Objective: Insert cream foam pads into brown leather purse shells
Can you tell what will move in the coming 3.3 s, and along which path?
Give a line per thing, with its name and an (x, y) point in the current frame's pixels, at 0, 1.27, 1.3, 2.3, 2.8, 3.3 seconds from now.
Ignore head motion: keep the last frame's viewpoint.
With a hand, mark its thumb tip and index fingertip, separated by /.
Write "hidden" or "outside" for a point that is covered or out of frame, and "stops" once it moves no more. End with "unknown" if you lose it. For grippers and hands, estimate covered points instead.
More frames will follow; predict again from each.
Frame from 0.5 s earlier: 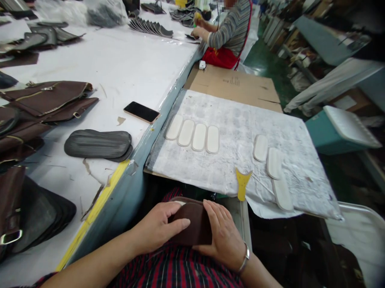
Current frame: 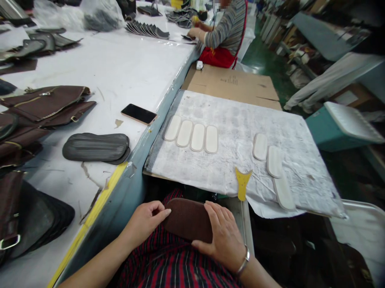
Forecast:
brown leather purse shell with oval base: (189, 220) (186, 222) (187, 223) (199, 223) (191, 221) (192, 227)
left hand: (170, 209)/(163, 219) (169, 214)/(161, 219) (169, 215)/(162, 220) (168, 214)/(171, 207) (180, 213)/(176, 199) (173, 208)/(177, 202)
right hand: (196, 242)/(205, 206) (195, 243)/(200, 206) (195, 243)/(200, 206) (175, 255)/(178, 216) (192, 218)/(205, 210) (194, 208)/(202, 210)

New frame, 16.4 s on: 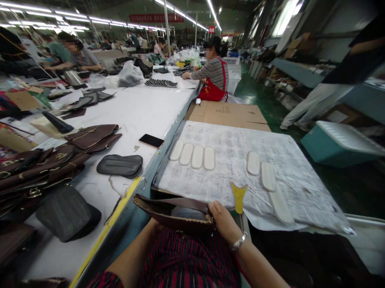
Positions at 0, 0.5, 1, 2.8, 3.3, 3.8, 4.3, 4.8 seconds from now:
brown leather purse shell with buckle: (179, 218) (189, 218) (195, 222) (200, 222) (202, 224) (200, 223) stops

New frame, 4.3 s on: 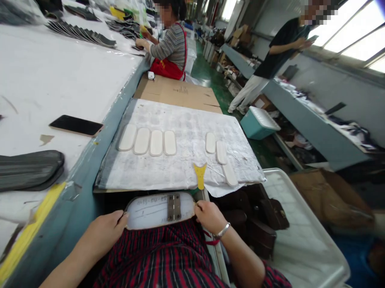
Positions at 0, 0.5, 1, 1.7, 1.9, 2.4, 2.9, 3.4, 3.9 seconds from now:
left hand: (128, 215)/(122, 228) (126, 217)/(123, 230) (126, 216)/(123, 229) (129, 222)/(122, 228) (123, 221)/(121, 229) (123, 218)/(120, 228) (126, 213)/(119, 228) (133, 207)/(130, 207) (138, 202)/(136, 200)
right hand: (196, 206)/(197, 214) (196, 203)/(196, 211) (194, 202)/(197, 211) (191, 208)/(196, 214) (194, 203)/(197, 213) (196, 205)/(198, 213) (196, 203)/(198, 214) (188, 196)/(189, 198) (187, 195)/(191, 201)

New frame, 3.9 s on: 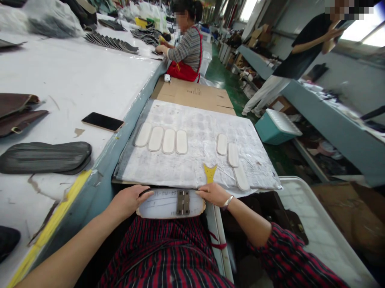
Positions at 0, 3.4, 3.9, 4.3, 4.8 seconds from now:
cream oval foam pad: (233, 154) (244, 143) (184, 223) (174, 211) (172, 205)
right hand: (197, 193)/(201, 199) (238, 150)/(235, 150) (202, 246)/(197, 201) (191, 224)/(186, 195) (188, 218)/(183, 190)

